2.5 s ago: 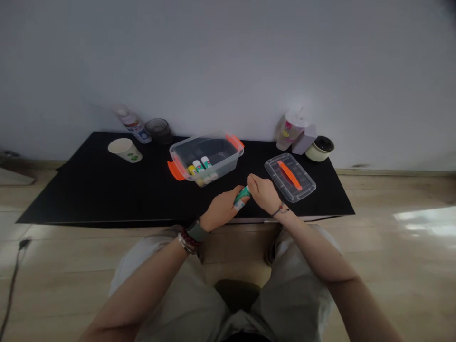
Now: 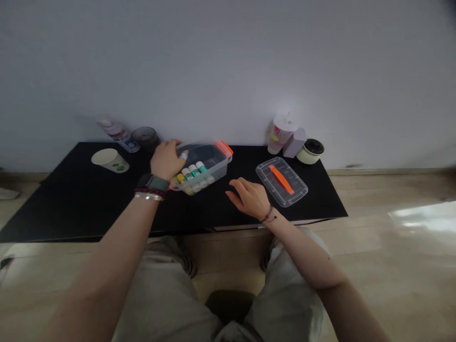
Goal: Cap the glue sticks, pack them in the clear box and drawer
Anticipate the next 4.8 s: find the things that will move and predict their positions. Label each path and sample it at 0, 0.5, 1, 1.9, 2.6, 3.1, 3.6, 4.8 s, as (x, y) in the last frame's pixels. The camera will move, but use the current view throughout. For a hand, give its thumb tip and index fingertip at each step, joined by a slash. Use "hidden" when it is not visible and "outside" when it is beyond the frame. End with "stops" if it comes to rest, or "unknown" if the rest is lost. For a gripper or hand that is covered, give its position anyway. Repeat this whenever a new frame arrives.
clear plastic box with orange latches: (199, 168) (194, 168) (205, 170) (232, 184) stops
clear lid with orange handle: (281, 181) (281, 181) (281, 181) (282, 182) (284, 179) (288, 150) (237, 165) (230, 179)
left hand: (187, 153)/(181, 143) (177, 172)/(174, 178) (182, 174)/(183, 176) (209, 186)/(209, 187) (208, 185)/(208, 187) (201, 176)/(206, 183) (202, 177)/(207, 180) (203, 182)/(205, 166)
right hand: (226, 192)/(228, 187) (233, 188)/(236, 187) (257, 170)/(259, 170) (281, 165)/(283, 168) (283, 180)/(287, 178) (281, 160)/(283, 154) (247, 170)/(246, 163) (234, 175)/(240, 161)

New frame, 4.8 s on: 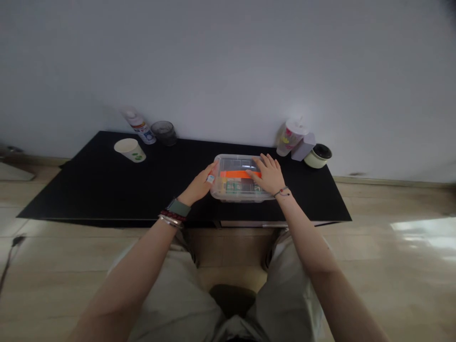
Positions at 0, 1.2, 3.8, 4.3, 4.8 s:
white drawer: (271, 223) (271, 223) (275, 225) (280, 236) (281, 248)
left hand: (218, 176)/(219, 162) (217, 172)/(213, 168) (224, 191)/(227, 176) (234, 230)/(245, 225) (236, 247)/(241, 241)
right hand: (247, 172)/(252, 160) (273, 172)/(270, 172) (269, 219)/(268, 220) (264, 230)/(263, 231) (262, 189)/(255, 183)

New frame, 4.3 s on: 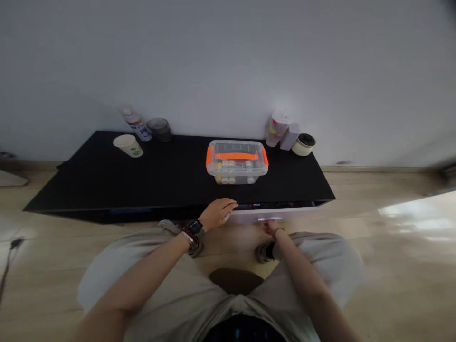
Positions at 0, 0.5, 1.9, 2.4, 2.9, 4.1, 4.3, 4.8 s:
clear plastic box with orange latches: (237, 163) (236, 165) hidden hidden hidden (246, 218) (246, 218) hidden
clear lid with orange handle: (237, 157) (236, 157) hidden hidden hidden (246, 214) (246, 214) hidden
white drawer: (271, 216) (272, 227) hidden (281, 264) (281, 265) (275, 238) (276, 230) (276, 212)
left hand: (229, 212)/(239, 208) (232, 230)/(237, 225) unknown
right hand: (258, 216)/(257, 217) (250, 170)/(245, 166) unknown

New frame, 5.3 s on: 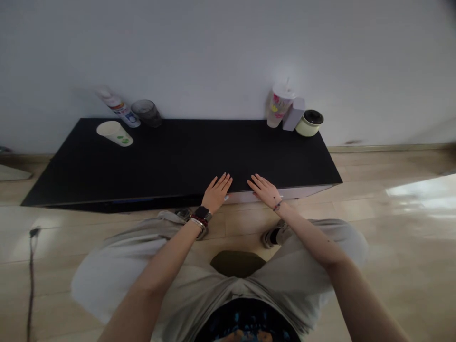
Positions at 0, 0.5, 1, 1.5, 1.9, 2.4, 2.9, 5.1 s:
white drawer: (276, 195) (276, 195) (276, 195) (276, 195) (276, 195) (276, 195) (276, 195) (276, 241)
left hand: (230, 193)/(233, 178) (227, 191)/(233, 179) (230, 205)/(234, 198) (172, 120)/(184, 141) (202, 148)/(201, 132) (201, 146)/(199, 129) (212, 153)/(216, 143) (228, 242)/(228, 214)
right hand: (254, 192)/(247, 182) (254, 190)/(247, 183) (255, 208)/(249, 196) (282, 118)/(271, 149) (258, 149)/(261, 130) (258, 148)/(263, 129) (251, 163)/(244, 157) (257, 200)/(258, 198)

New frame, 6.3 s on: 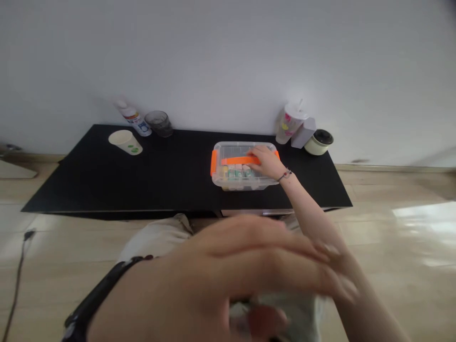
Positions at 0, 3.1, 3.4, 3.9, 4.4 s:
clear plastic box with orange latches: (245, 167) (219, 156) (210, 154) stops
clear lid with orange handle: (245, 161) (290, 167) stops
green and white glue stick: hidden (222, 143) (245, 142) (245, 226) (267, 180)
left hand: (250, 276)/(311, 249) (218, 173)/(222, 168) (222, 165)/(222, 145) (235, 230)/(241, 222) (233, 218)/(227, 217)
right hand: (250, 162)/(248, 154) (221, 144)/(224, 140) (236, 148)/(237, 142) (248, 224)/(247, 221) (269, 184)/(272, 181)

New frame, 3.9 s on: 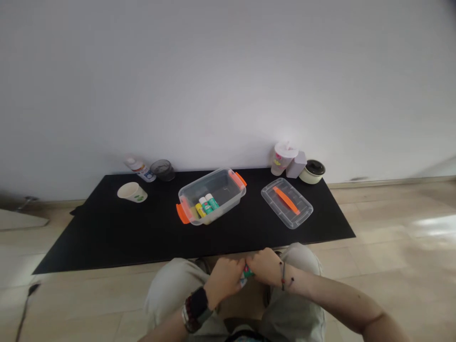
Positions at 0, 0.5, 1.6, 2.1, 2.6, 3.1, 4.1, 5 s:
green and white glue stick: (248, 273) (266, 217) (265, 201) stops
green and white glue stick: (212, 201) (212, 201) (209, 203) (224, 225) (243, 280) (260, 215) (257, 206) (257, 206)
green and white glue stick: (206, 205) (206, 205) (206, 205) (206, 205) (206, 205) (206, 205) (196, 200) (247, 272)
small white glue cap: hidden (233, 261) hidden (241, 205) stops
small white glue cap: (209, 197) (209, 197) hidden (218, 225) (224, 238) (229, 249) hidden (235, 209)
left hand: (237, 280)/(243, 268) (234, 266)/(229, 264) (228, 238)/(232, 232) (220, 237)/(216, 218) (237, 284)/(238, 281) (235, 252)/(229, 247) unknown
right hand: (250, 271)/(249, 267) (268, 222)/(271, 218) (207, 204)/(208, 199) (230, 226)/(226, 215) (244, 271)/(246, 274) (262, 218)/(265, 214) (199, 207)/(202, 198) (248, 282)/(251, 267)

